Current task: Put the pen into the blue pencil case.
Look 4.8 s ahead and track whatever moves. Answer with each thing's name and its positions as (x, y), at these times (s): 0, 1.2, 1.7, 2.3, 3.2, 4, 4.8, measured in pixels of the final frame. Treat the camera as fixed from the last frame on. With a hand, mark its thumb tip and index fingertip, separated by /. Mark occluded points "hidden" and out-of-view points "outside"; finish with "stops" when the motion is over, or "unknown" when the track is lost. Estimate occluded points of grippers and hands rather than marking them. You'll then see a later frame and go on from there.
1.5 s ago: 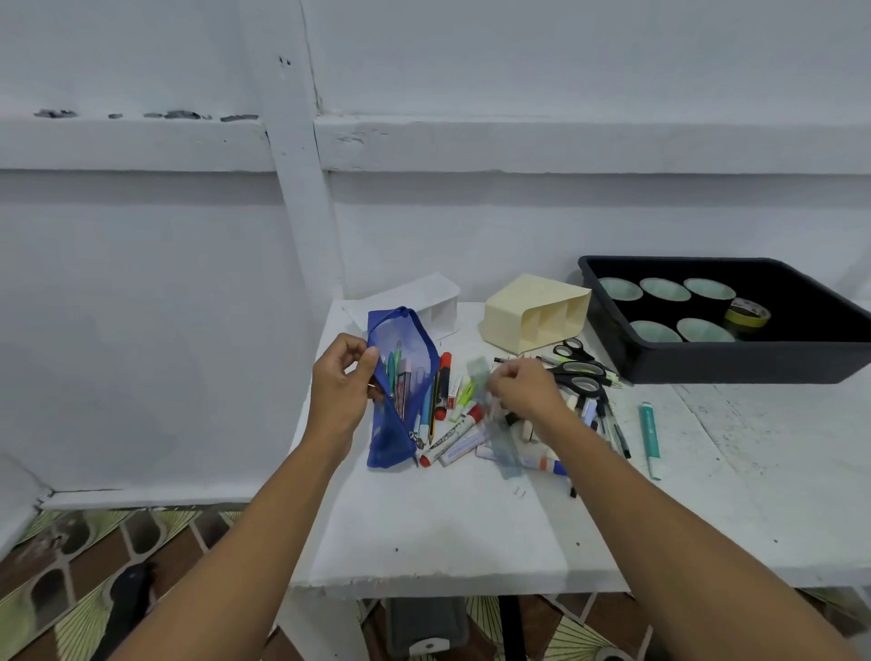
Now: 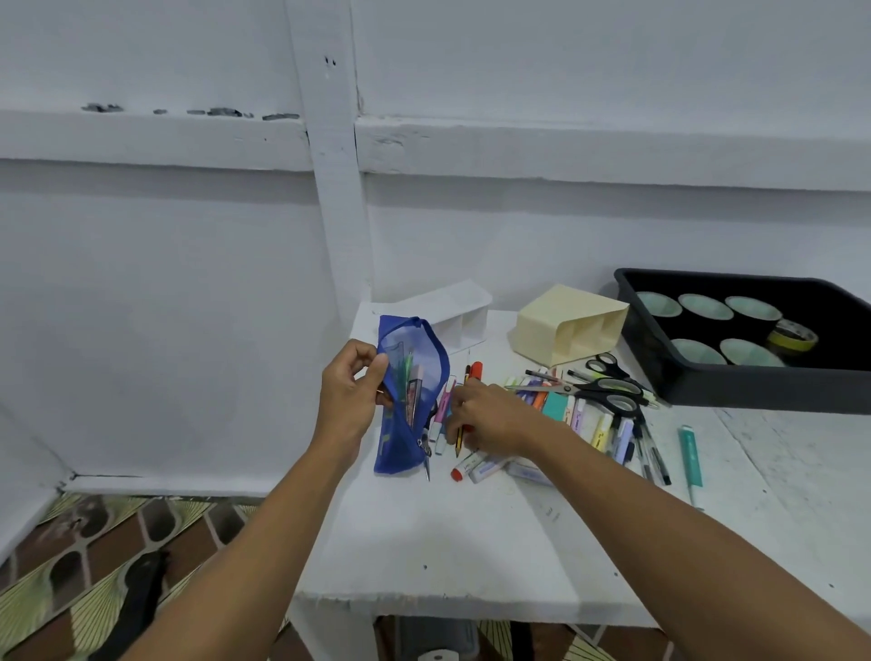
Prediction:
blue mesh pencil case: (410, 394) (491, 386) (511, 390) (508, 385) (551, 393) (547, 396) (558, 350)
left hand: (381, 353)/(380, 366) (467, 341)/(463, 356) (488, 343)/(485, 359) (483, 340)/(485, 353) (526, 348)/(529, 360) (522, 347)/(523, 361) (507, 334)/(499, 330)
right hand: (466, 437)/(446, 437) (548, 338)/(524, 331) (578, 437)/(552, 412) (626, 420)/(609, 406) (714, 448)/(686, 426) (604, 445)/(601, 421) (625, 362)/(623, 362)

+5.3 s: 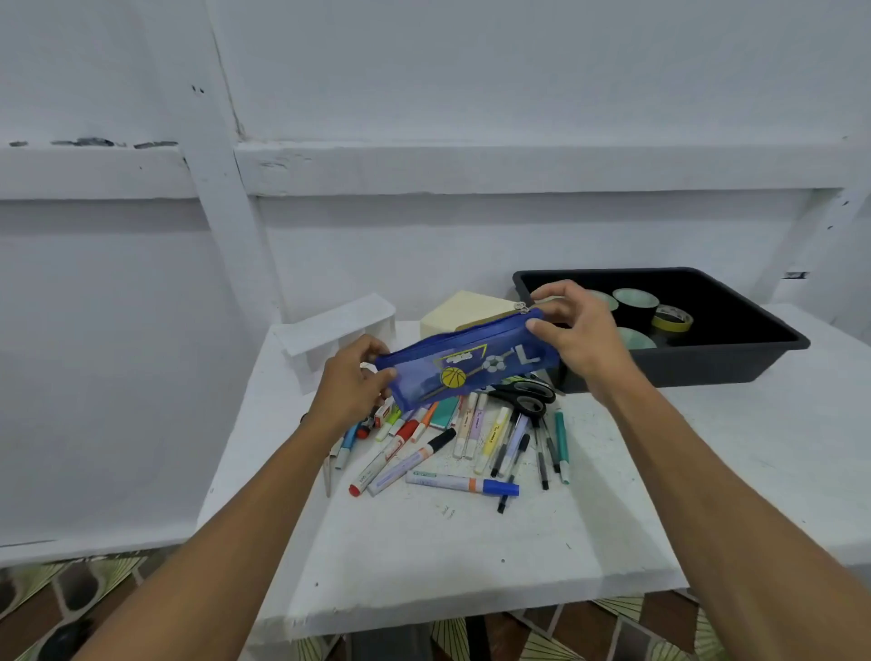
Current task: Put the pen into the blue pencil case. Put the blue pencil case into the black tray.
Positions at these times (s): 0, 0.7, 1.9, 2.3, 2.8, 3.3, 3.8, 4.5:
blue mesh pencil case: (467, 360) (464, 392) (481, 390) (469, 405) (487, 335) (588, 300) (668, 307) (658, 357)
left hand: (391, 365)/(387, 354) (446, 372)/(447, 357) (395, 360)/(395, 349) (413, 416)/(401, 367) (415, 325)/(414, 308) (541, 293)/(537, 278) (646, 301)/(639, 295) (662, 329)/(659, 314)
right hand: (527, 332)/(525, 311) (519, 377)/(529, 364) (556, 374)/(571, 371) (535, 420)/(536, 390) (562, 331)/(558, 325) (652, 303)/(655, 289) (728, 301)/(736, 279) (703, 338)/(709, 341)

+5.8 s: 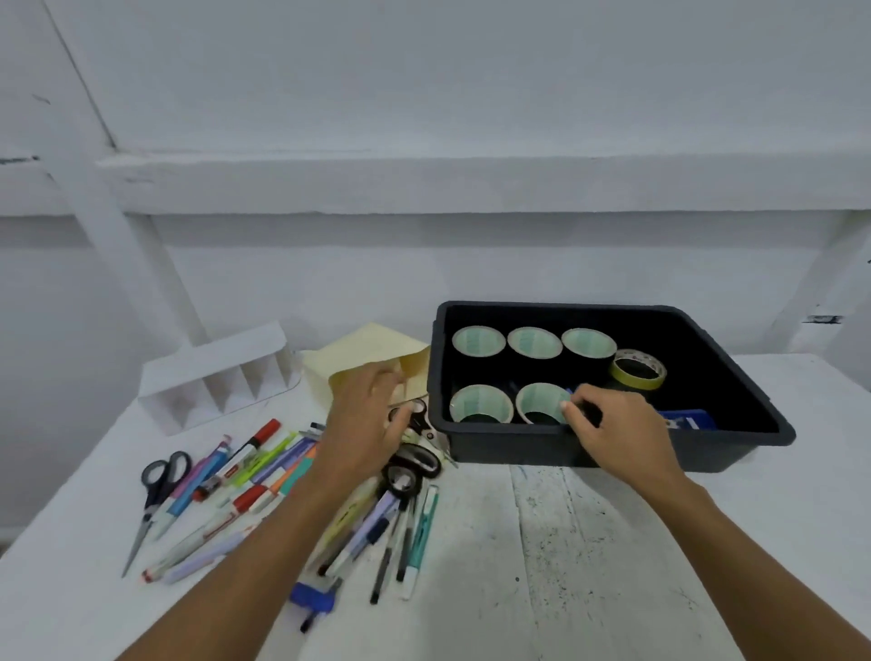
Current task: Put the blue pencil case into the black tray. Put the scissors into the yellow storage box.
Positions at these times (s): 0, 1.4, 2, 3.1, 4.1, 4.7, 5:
yellow storage box: (367, 365) (346, 352) (341, 351) (310, 350) stops
white storage box: (218, 377) (245, 369) (259, 333) (226, 331) (221, 326) stops
small black scissors: (423, 424) (423, 424) (423, 424) (423, 424) (423, 424) (396, 416) (376, 399)
medium black scissors: (155, 499) (155, 499) (155, 499) (155, 499) (159, 502) (158, 495) (177, 409)
left hand: (409, 402)/(401, 380) (280, 372)/(256, 323) (243, 330)/(231, 297) (201, 328)/(209, 300) (163, 466)/(185, 449) (189, 446)/(192, 444) (210, 379)/(210, 370)
right hand: (565, 404)/(581, 420) (363, 382)/(361, 396) (359, 379)/(353, 387) (329, 375)/(324, 385) (337, 444)/(325, 438) (392, 418)/(403, 402) (381, 395)/(377, 392)

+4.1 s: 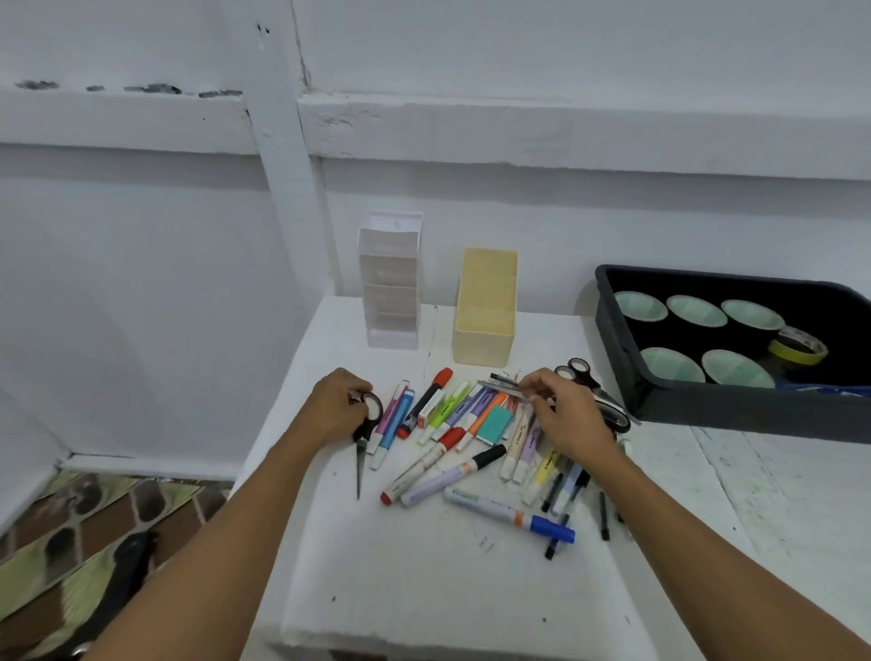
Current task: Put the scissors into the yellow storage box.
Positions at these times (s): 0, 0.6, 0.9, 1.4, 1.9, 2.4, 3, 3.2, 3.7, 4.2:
small black scissors: (582, 377) (563, 372) (552, 355) (492, 231) (481, 266) stops
medium black scissors: (363, 436) (365, 430) (402, 350) (430, 289) (461, 240) (485, 250) (488, 262) stops
large black scissors: (538, 397) (538, 397) (538, 397) (538, 397) (538, 397) (538, 397) (538, 397) (538, 397) (541, 398) (559, 403)
left hand: (355, 404)/(368, 390) (377, 387)/(381, 386) (417, 323)/(419, 315) (442, 278)/(445, 269) (472, 230)/(472, 225) (488, 246)/(495, 242) (472, 279)/(476, 237) (467, 299)/(467, 254) (458, 361)/(466, 351) (486, 376)/(490, 361)
right hand: (532, 394)/(520, 387) (563, 374)/(566, 360) (555, 351)/(552, 348) (502, 227)/(496, 215) (529, 260)/(516, 240) (517, 306)/(514, 291) (519, 314)/(517, 301) (535, 329)/(526, 315) (546, 409)/(553, 393) (559, 399)/(561, 380)

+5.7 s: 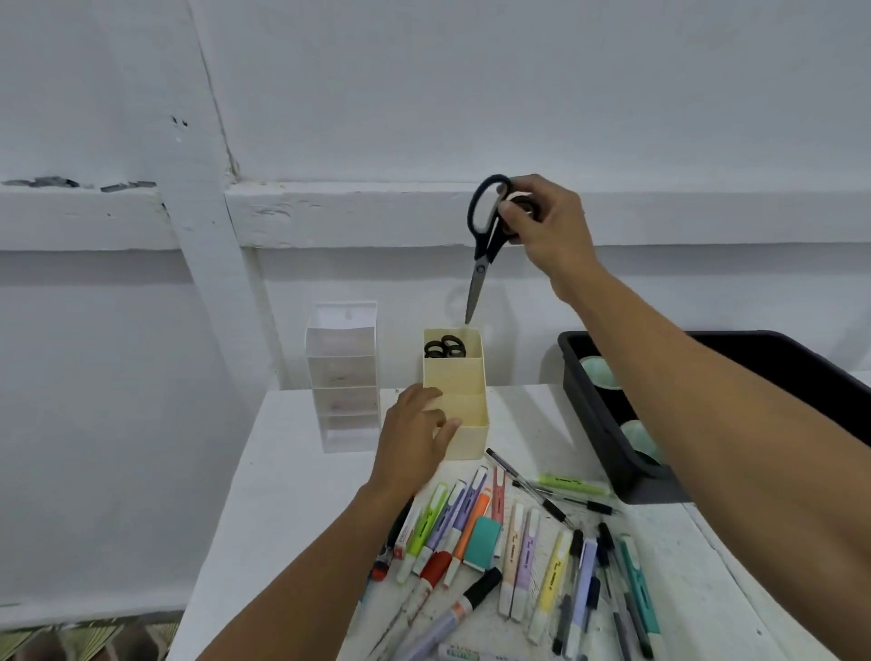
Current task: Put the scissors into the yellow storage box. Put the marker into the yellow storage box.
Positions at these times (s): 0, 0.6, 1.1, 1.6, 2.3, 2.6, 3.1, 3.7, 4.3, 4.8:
large black scissors: (490, 238) (442, 330) stops
blue-capped white marker: outside outside outside outside outside outside outside (449, 448) (455, 362) (471, 381)
black-capped white marker: (452, 616) (452, 616) (452, 616) (452, 616) (452, 616) (444, 619) (494, 564) (533, 456) (490, 367) (481, 383)
left hand: (455, 418)/(446, 422) (456, 418)/(440, 414) (462, 422)/(428, 371) (420, 445)/(409, 406) (398, 507)/(398, 512) (426, 550)/(418, 543) (503, 653)/(487, 614) (448, 463)/(457, 465) (455, 371)/(458, 350) (451, 393)/(466, 381)
right hand: (505, 208)/(499, 196) (452, 313)/(442, 301) (486, 403)/(484, 383) (511, 448)/(499, 431) (523, 515)/(503, 507) (488, 595)/(469, 572) (521, 556)/(511, 543) (560, 425)/(561, 414) (497, 354)/(494, 339) (526, 384)/(499, 372)

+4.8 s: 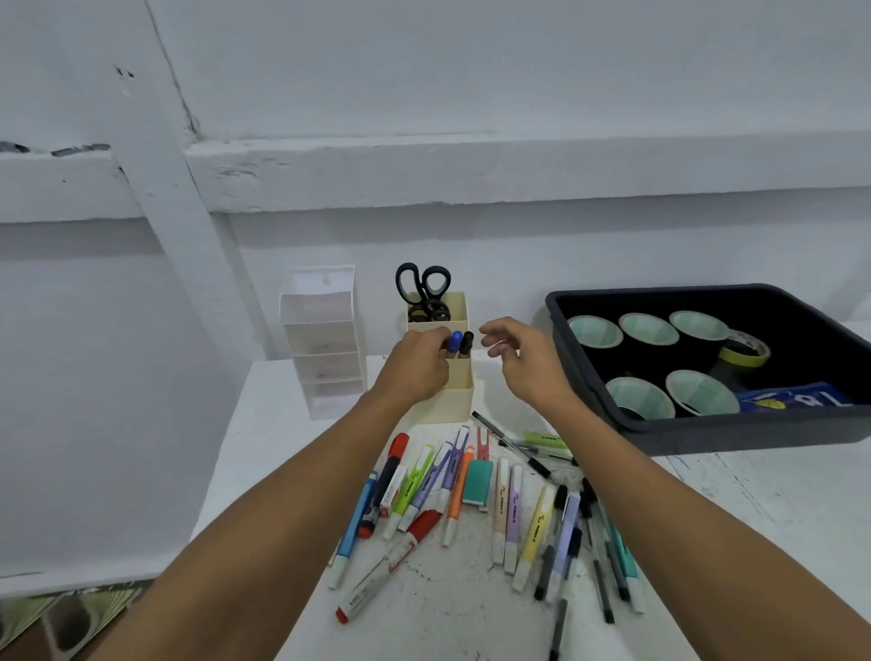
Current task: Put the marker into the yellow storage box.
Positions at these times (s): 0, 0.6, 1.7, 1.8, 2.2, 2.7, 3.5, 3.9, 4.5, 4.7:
red-capped white marker: (389, 566) (389, 566) (377, 483) (354, 467) (333, 445) (373, 365) (430, 344) (422, 349) stops
red-capped black marker: (384, 484) (384, 484) (384, 484) (384, 484) (385, 484) (438, 325) (436, 347) stops
thin black pen: (512, 446) (512, 446) (512, 446) (512, 446) (512, 446) (512, 446) (512, 446) (512, 446) (499, 428) (479, 435)
left hand: (435, 356)/(450, 344) (417, 398)/(424, 388) (380, 441)/(389, 455) (354, 425)/(368, 432) (346, 404)/(351, 398) (375, 350)/(379, 332) (429, 348)/(429, 326) (421, 366)/(413, 319) (424, 425)/(423, 395) (453, 426)/(459, 403)
right hand: (511, 345)/(483, 334) (510, 417)/(494, 412) (462, 436)/(435, 439) (439, 436)/(406, 435) (417, 455)/(403, 443) (454, 304)/(456, 285) (476, 364)/(464, 332) (466, 368)/(461, 332) (494, 429)/(493, 429) (479, 436)/(473, 430)

